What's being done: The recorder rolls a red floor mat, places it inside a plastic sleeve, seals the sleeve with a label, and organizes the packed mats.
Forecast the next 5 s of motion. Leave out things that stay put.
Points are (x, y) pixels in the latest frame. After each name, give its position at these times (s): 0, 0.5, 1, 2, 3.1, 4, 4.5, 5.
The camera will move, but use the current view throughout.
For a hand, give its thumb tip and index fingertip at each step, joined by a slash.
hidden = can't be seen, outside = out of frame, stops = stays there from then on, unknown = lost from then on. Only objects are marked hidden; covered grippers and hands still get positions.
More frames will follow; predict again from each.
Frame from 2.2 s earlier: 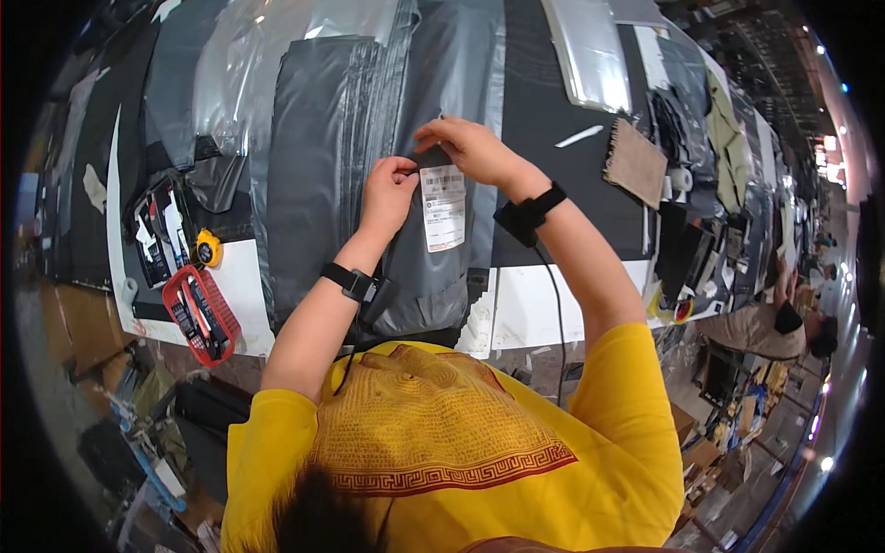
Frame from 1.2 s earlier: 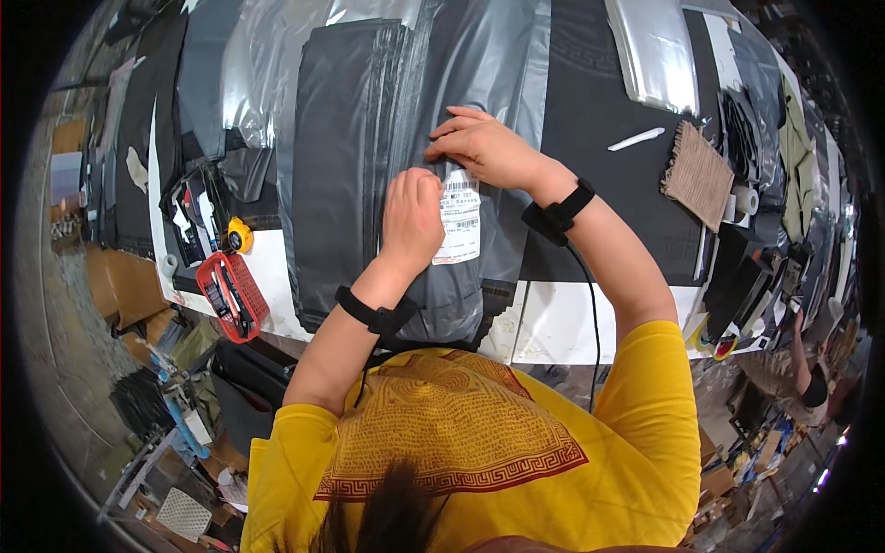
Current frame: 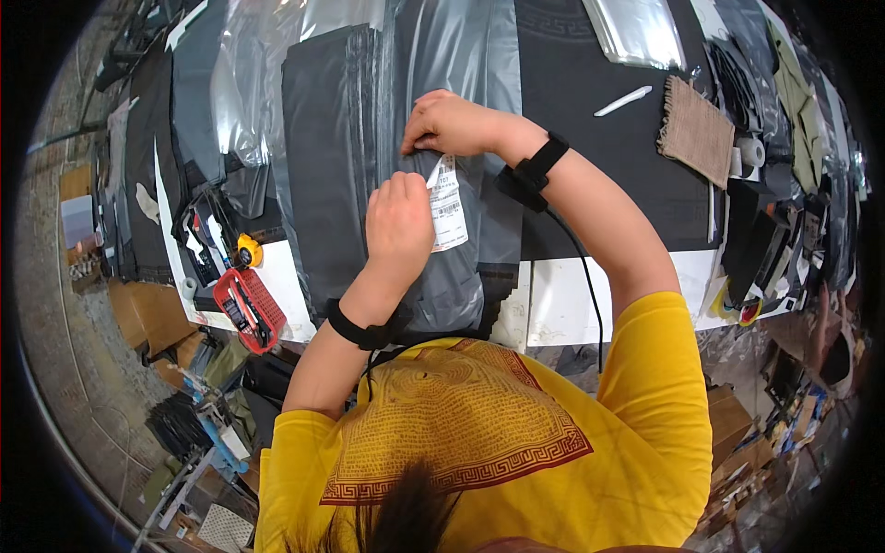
white shipping label: (445, 207) (450, 210) (448, 222) (442, 255) (383, 250) (385, 251) (379, 289) (459, 319)
left hand: (423, 191)/(417, 194) (428, 201)/(426, 201) (420, 241)/(423, 229) (413, 288)/(425, 276) (371, 267)/(352, 242) (386, 274)/(345, 220) (387, 324)/(340, 240) (453, 345)/(445, 280)
right hand: (421, 150)/(408, 153) (414, 140)/(404, 142) (411, 145)/(401, 142) (408, 141)/(398, 141) (432, 156)/(420, 144) (414, 297)/(402, 265) (440, 272)/(433, 252) (447, 265)/(434, 259)

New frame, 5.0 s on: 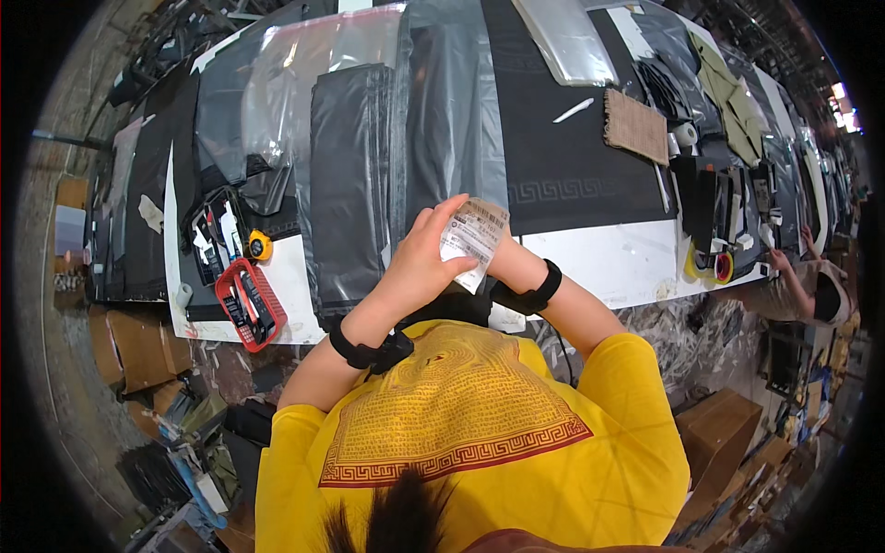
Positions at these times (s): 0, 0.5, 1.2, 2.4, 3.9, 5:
white shipping label: (473, 241) (470, 236) (483, 235) (449, 278) (151, 324) hidden
left hand: (470, 264)/(463, 199) (465, 280)/(446, 182) (457, 265)/(463, 185) (392, 266)/(402, 255) (232, 405)/(235, 404) (170, 304)/(171, 305)
right hand: (455, 222)/(444, 218) (437, 230)/(423, 226) (446, 238)/(426, 219) (393, 307)/(388, 305) (156, 346)/(157, 349) (142, 259)/(145, 253)

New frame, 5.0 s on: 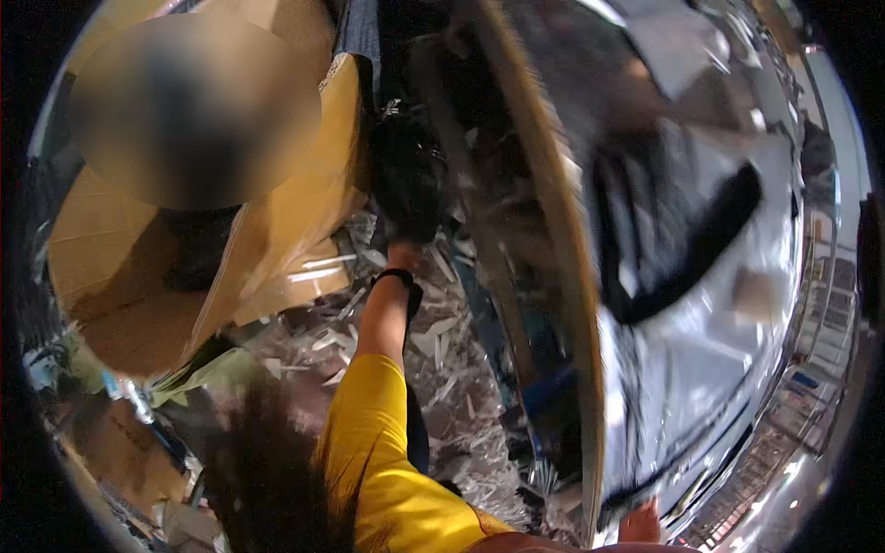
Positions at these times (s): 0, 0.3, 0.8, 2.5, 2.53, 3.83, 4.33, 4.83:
small gray plastic piece: hidden hidden (377, 323) outside outside stops
left hand: (398, 253)/(395, 252) (394, 223)/(391, 221) (367, 314)/(364, 292) outside outside outside outside (550, 543)/(553, 537)
right hand: (645, 502)/(649, 484) (657, 481)/(673, 459) (634, 506)/(642, 483) outside outside outside outside outside

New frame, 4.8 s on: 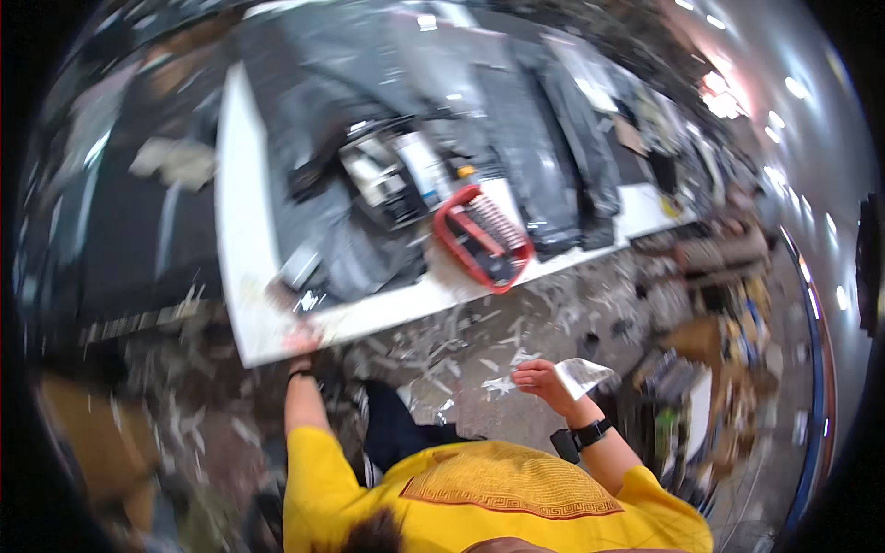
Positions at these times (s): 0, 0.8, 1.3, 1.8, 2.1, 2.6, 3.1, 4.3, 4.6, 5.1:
white shipping label: (582, 376) (607, 330) (661, 304) (675, 257) (660, 216) (616, 174) (603, 179) (624, 178) stops
red utility knife: hidden (312, 393) (511, 354) (605, 211) (605, 167) (584, 144) (584, 139) (592, 139) (594, 138) (589, 122)
left hand: (303, 319)/(306, 311) (316, 402)/(320, 397) (505, 362)/(503, 373) (611, 220)/(601, 221) (608, 168)/(604, 178) (592, 158)/(582, 154) (588, 145)/(579, 137) (595, 145)/(590, 134) (600, 146)/(595, 136) (591, 130)/(589, 120)
right hand: (536, 372)/(522, 366) (567, 310)/(555, 306) (638, 288)/(626, 282) (656, 240)/(644, 236) (644, 199)/(633, 196) (599, 161)/(592, 162) (590, 163)/(589, 164) (605, 166)/(603, 168) stops

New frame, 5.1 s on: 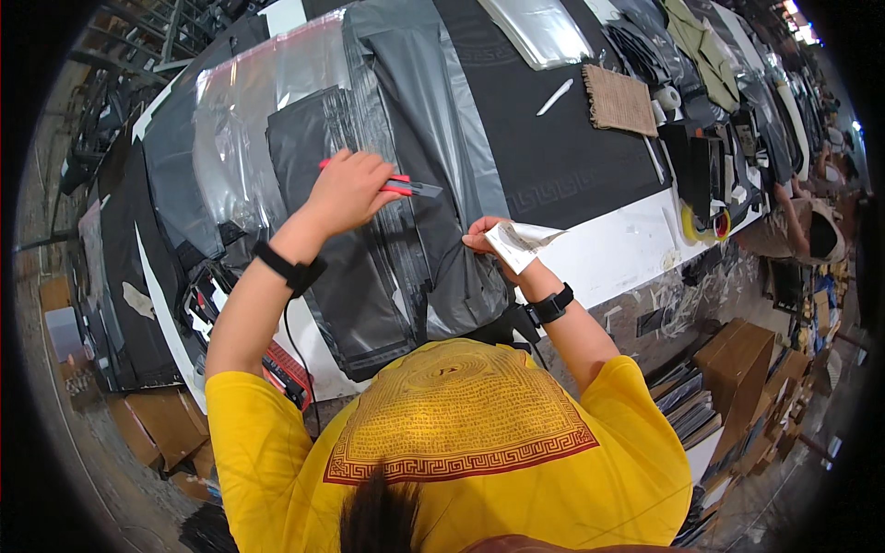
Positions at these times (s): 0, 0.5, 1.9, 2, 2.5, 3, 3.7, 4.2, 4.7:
white shipping label: (519, 245) (526, 184) (525, 175) (523, 172) (522, 171) (521, 194) (500, 274) (513, 231) (501, 204)
long gray plastic-wrapped package: (438, 194) (450, 195) (433, 192) (429, 189) (428, 189) (411, 219) (422, 211) (432, 205) (429, 198)
red utility knife: (393, 184) (369, 315) (251, 392) (252, 390) (264, 386) stops
small gray plastic piece: (218, 382) (218, 382) (218, 382) (218, 382) (218, 382) (189, 383) (437, 244) (359, 241) (391, 202)
left hand: (397, 200)/(389, 181) (377, 320)/(369, 297) (259, 391)/(245, 385) (262, 389)/(247, 384) (259, 394)/(250, 393) (202, 398)/(202, 394) (430, 288)/(419, 268) (375, 271)/(362, 254) (381, 246)/(385, 209)
right hand: (465, 239)/(472, 236) (469, 186)/(486, 189) (475, 180)/(488, 180) (473, 178)/(485, 179) (470, 178)/(483, 180) (459, 190)/(466, 193) (433, 283)/(436, 246) (460, 230)/(463, 222) (454, 200)/(460, 201)

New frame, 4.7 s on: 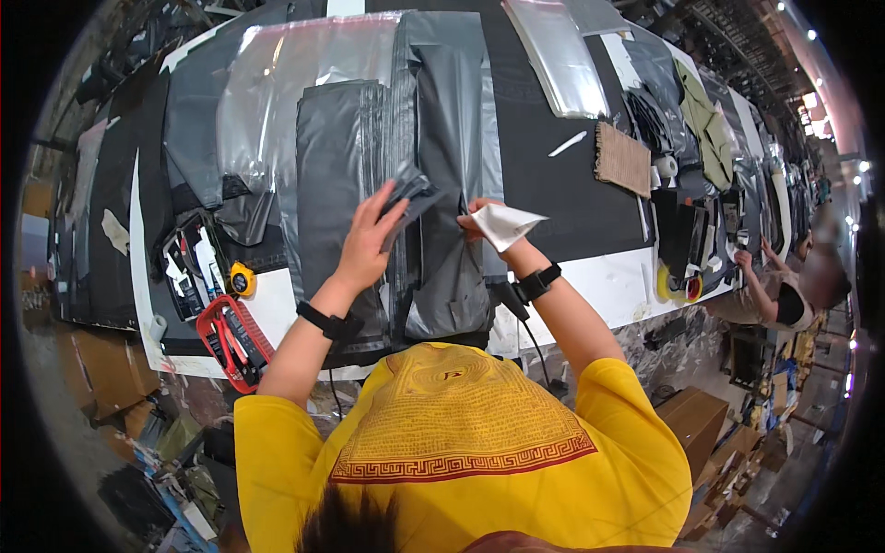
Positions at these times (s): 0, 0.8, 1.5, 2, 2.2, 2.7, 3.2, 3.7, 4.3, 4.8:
white shipping label: (505, 225) (527, 237) (528, 248) (520, 247) (517, 248) (526, 240) (530, 252) (508, 262) stops
long gray plastic-wrapped package: (445, 200) (453, 190) (464, 183) (462, 184) (460, 180) (465, 181) (464, 182) (459, 187) stops
small gray plastic piece: (412, 194) (451, 210) (472, 213) (471, 224) (470, 216) (472, 207) (468, 221) (464, 219) (472, 208) (472, 207)
left hand: (388, 233)/(405, 198) (436, 230)/(441, 194) (458, 229)/(475, 219) (454, 228)/(469, 218) (457, 214)/(462, 205) (473, 208)/(473, 183) (468, 205)/(476, 187) (458, 217)/(455, 189) (472, 213)/(471, 188) (465, 247)/(474, 230)
right hand: (464, 211)/(468, 214) (478, 218)/(483, 220) (487, 220)/(493, 226) (484, 219)/(489, 223) (483, 219)/(487, 221) (488, 211)/(492, 211) (484, 217)/(482, 218) (475, 225)/(477, 226) (485, 225)/(486, 228) (485, 226)/(488, 228)

